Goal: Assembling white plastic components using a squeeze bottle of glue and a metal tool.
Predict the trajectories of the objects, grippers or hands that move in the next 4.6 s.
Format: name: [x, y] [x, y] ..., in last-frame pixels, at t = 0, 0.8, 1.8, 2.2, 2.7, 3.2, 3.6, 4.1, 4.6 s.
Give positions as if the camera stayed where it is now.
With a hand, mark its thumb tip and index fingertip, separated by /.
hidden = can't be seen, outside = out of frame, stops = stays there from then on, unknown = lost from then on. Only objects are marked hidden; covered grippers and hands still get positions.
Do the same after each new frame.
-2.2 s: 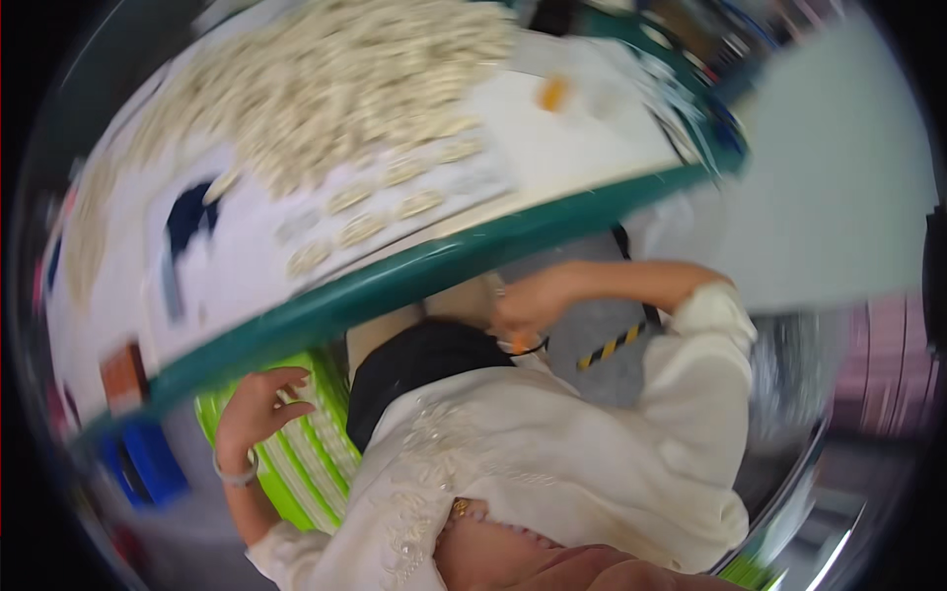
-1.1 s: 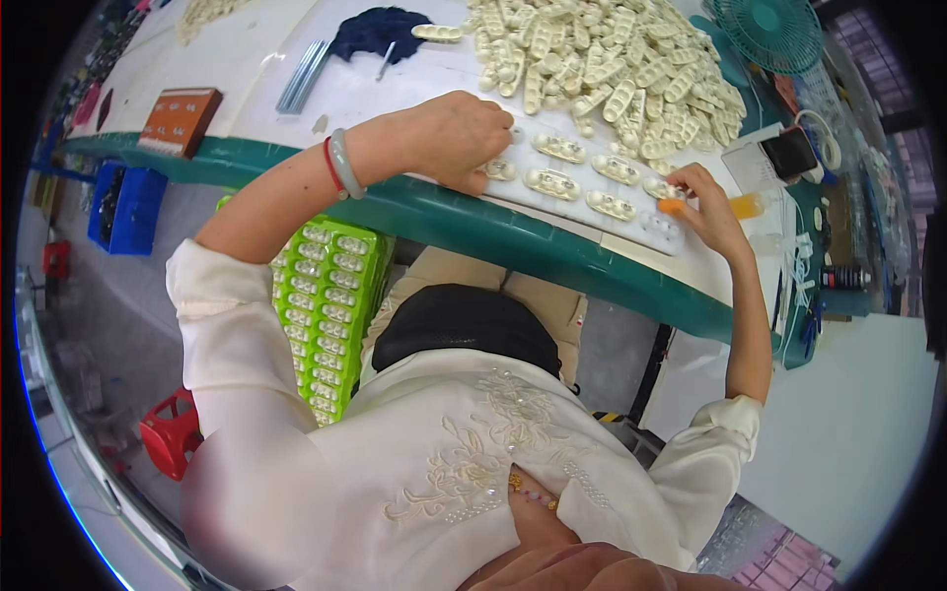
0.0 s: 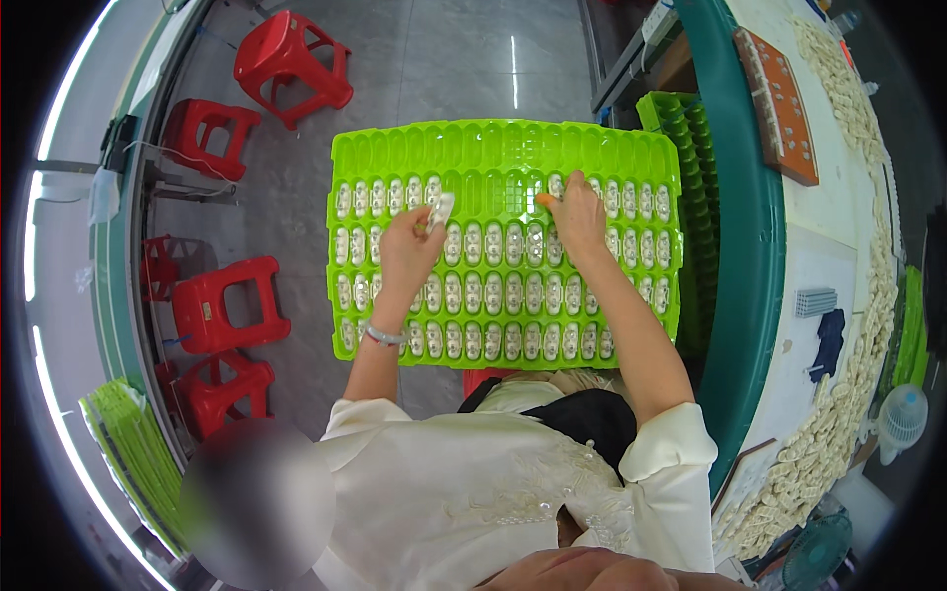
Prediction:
white oval plastic component: [440, 211] hidden [452, 188] stops
white oval plastic component: [730, 510] [730, 510] [533, 261] [461, 201] hidden hidden hidden [474, 189] [474, 189]
white oval plastic component: [715, 536] [715, 536] [598, 287] [532, 191] hidden hidden hidden [536, 193] [536, 193]
white oval plastic component: [748, 502] [748, 502] hidden hidden hidden [746, 505] [780, 497] [460, 243] [491, 189]
white oval plastic component: [733, 527] [733, 527] hidden hidden hidden [724, 520] [739, 562] [550, 241] [513, 194]
left hand: [440, 229]/[430, 214] [733, 421]/[762, 406] [527, 278]/[521, 254] [461, 221]/[446, 211] [476, 194]/[449, 202] [741, 490]/[758, 485] [761, 485]/[778, 472] [461, 272]/[452, 254] [497, 205]/[470, 182]
right hand: [540, 199]/[572, 191] [688, 551]/[719, 545] [600, 307]/[615, 293] [519, 206]/[548, 207] [657, 426]/[662, 420] [710, 538]/[729, 532] [727, 564]/[740, 564] [553, 254]/[570, 247] [511, 231]/[535, 243]

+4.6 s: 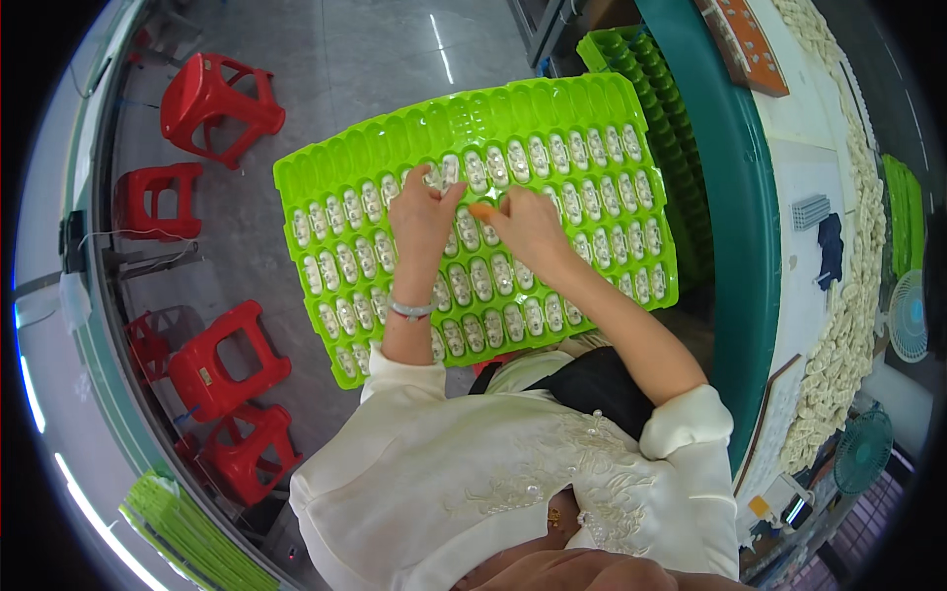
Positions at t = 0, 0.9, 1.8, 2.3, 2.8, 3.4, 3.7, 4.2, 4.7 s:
white oval plastic component: hidden hidden [822, 407] [785, 418] stops
white oval plastic component: hidden hidden [823, 346] [819, 376] [795, 393] stops
white oval plastic component: hidden hidden hidden hidden hidden [830, 365] [776, 396] [786, 411] [786, 411]
white oval plastic component: hidden hidden hidden hidden [800, 377] [768, 459] [766, 467] [762, 471] [756, 483]
white oval plastic component: hidden hidden hidden hidden hidden [786, 460] [786, 460] [786, 460] [775, 476]
left hand: [462, 188]/[427, 171] [823, 244]/[814, 239] [808, 365]/[822, 338] [810, 365]/[823, 364] [781, 378]/[797, 376] [824, 360]/[827, 357] [777, 393]/[776, 389] [789, 414]/[804, 409] [789, 453]/[796, 449]
right hand: [484, 211]/[512, 216] [701, 461]/[706, 448] [810, 414]/[819, 405] [775, 428]/[782, 423] [792, 384]/[799, 387] [755, 466]/[769, 468] [754, 474]/[766, 477] [750, 479]/[761, 482] [748, 491]/[755, 490]

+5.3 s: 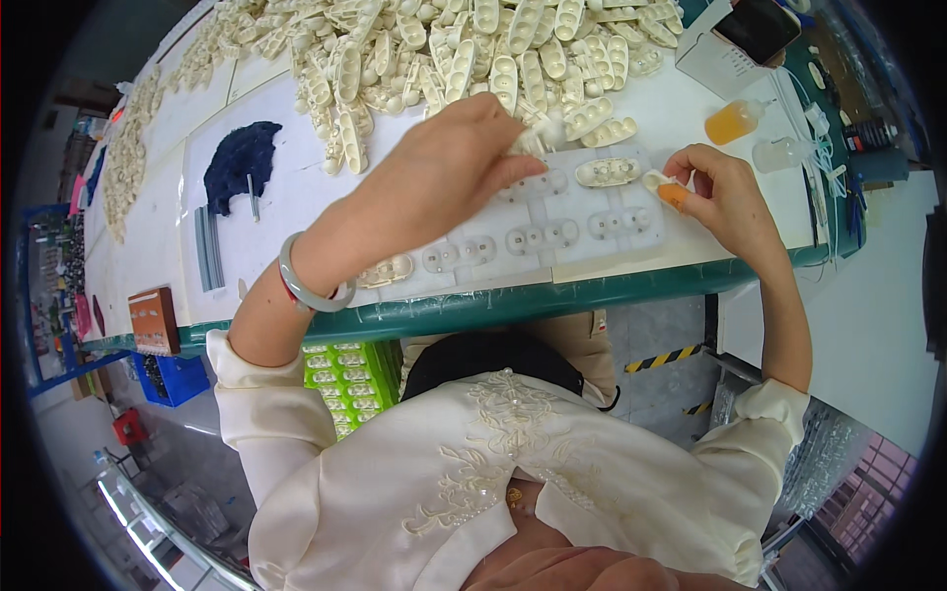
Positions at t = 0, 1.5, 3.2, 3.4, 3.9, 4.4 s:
clear squeeze glue bottle: [778, 154] [778, 154] [804, 236] [784, 212] [766, 223] [770, 226]
white oval plastic component: [657, 182] [616, 222] stops
white oval plastic component: [530, 140] [527, 184] [527, 184] [527, 184] [539, 181] [529, 182]
white oval plastic component: hidden [421, 159] [456, 254] stops
white oval plastic component: hidden [564, 90] [539, 237] stops
left hand: [526, 169]/[512, 141] [408, 187]/[387, 175] [408, 117]/[401, 92] [468, 186]/[463, 151] [532, 201]/[539, 167] [532, 207]/[528, 170]
right hand: [672, 205]/[674, 188] [576, 113]/[566, 75] [819, 241]/[796, 187] [816, 231]/[777, 174] [795, 249]/[767, 193] [791, 256]/[764, 197]

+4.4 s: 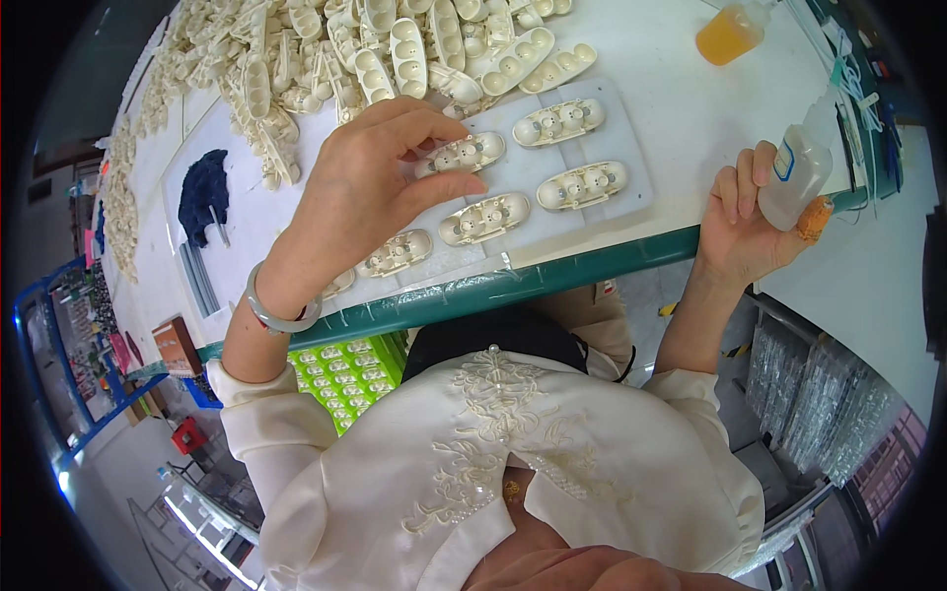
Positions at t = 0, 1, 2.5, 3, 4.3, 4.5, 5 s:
clear squeeze glue bottle: [796, 174] [808, 161] [555, 126] [535, 136] [431, 189] [438, 185] [490, 211]
white oval plastic component: [336, 284] [336, 284] [355, 275] [334, 282] stops
left hand: [472, 182]/[458, 139] [220, 179]/[220, 163] [348, 303]/[339, 271] [259, 282]/[238, 246] [241, 189]/[232, 179] stops
right hand: [826, 213]/[786, 130] [850, 215]/[797, 122] [466, 158]/[505, 55] [455, 169]/[475, 83] [362, 217]/[358, 160] [370, 212]/[367, 156] [409, 226]/[426, 164]

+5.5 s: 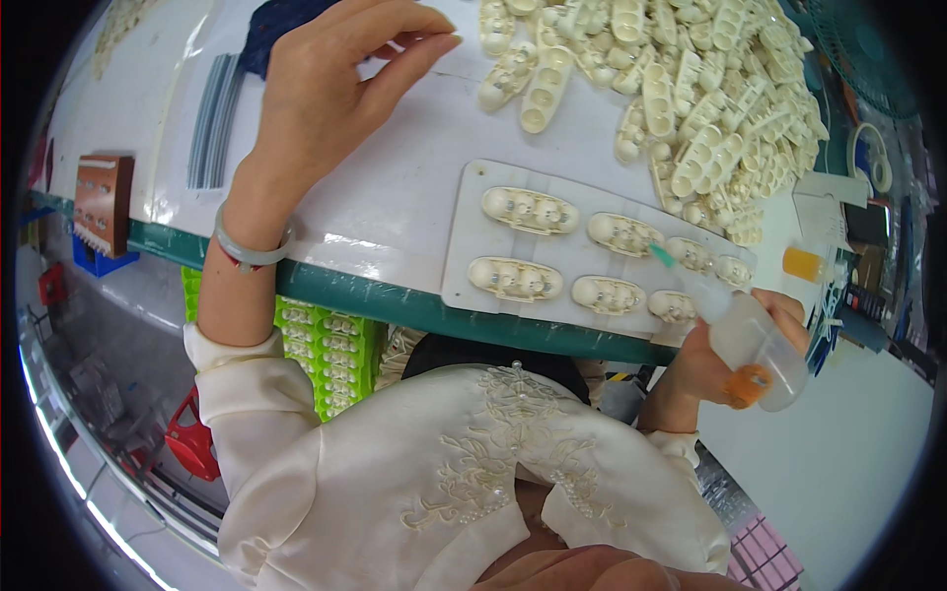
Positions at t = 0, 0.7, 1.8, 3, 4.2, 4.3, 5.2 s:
clear squeeze glue bottle: [752, 343] [727, 337] [753, 354] [772, 360] [668, 395] [653, 386] [662, 377]
left hand: [439, 48]/[442, 29] [421, 44]/[420, 26] [377, 24]/[383, 5] [341, 20]/[346, 5] outside outside outside
right hand: [736, 348]/[753, 298] [699, 310]/[739, 305] [748, 326]/[768, 324] [776, 362]/[783, 333] [627, 410]/[682, 369] [631, 399]/[680, 366] [618, 366]/[675, 345]

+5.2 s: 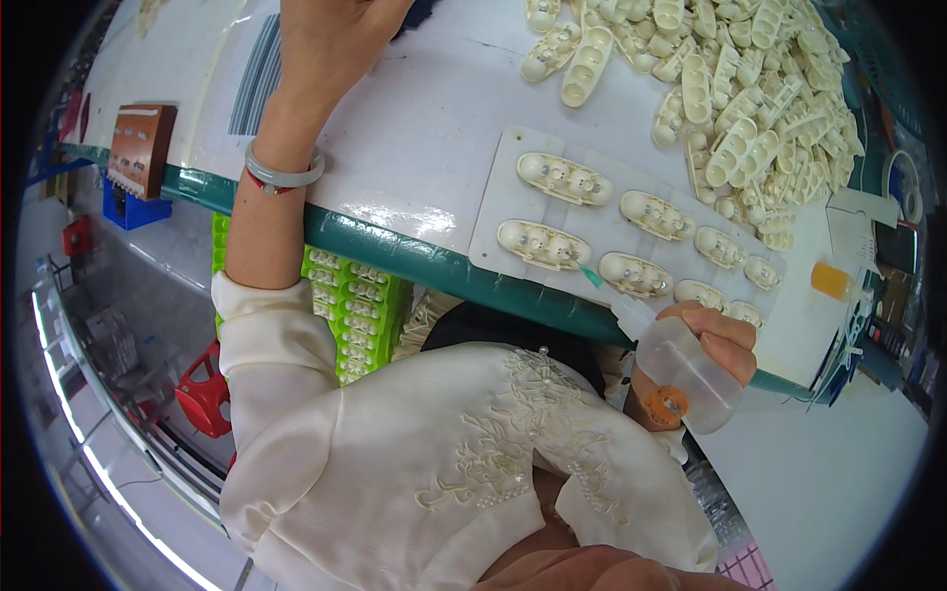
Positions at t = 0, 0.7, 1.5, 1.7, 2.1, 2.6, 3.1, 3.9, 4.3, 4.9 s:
clear squeeze glue bottle: [682, 369] [723, 388] [770, 394] [767, 395] [774, 397] [786, 405] [782, 396] [794, 410] [819, 351] [814, 323]
right hand: [638, 353]/[698, 337] [695, 359]/[739, 362] [767, 395]/[782, 377] [762, 382]/[779, 369] [775, 407]/[784, 372] [776, 446]/[793, 385] [783, 412]/[790, 367] [788, 454]/[814, 401] [815, 354]/[829, 361] [799, 324]/[832, 330]

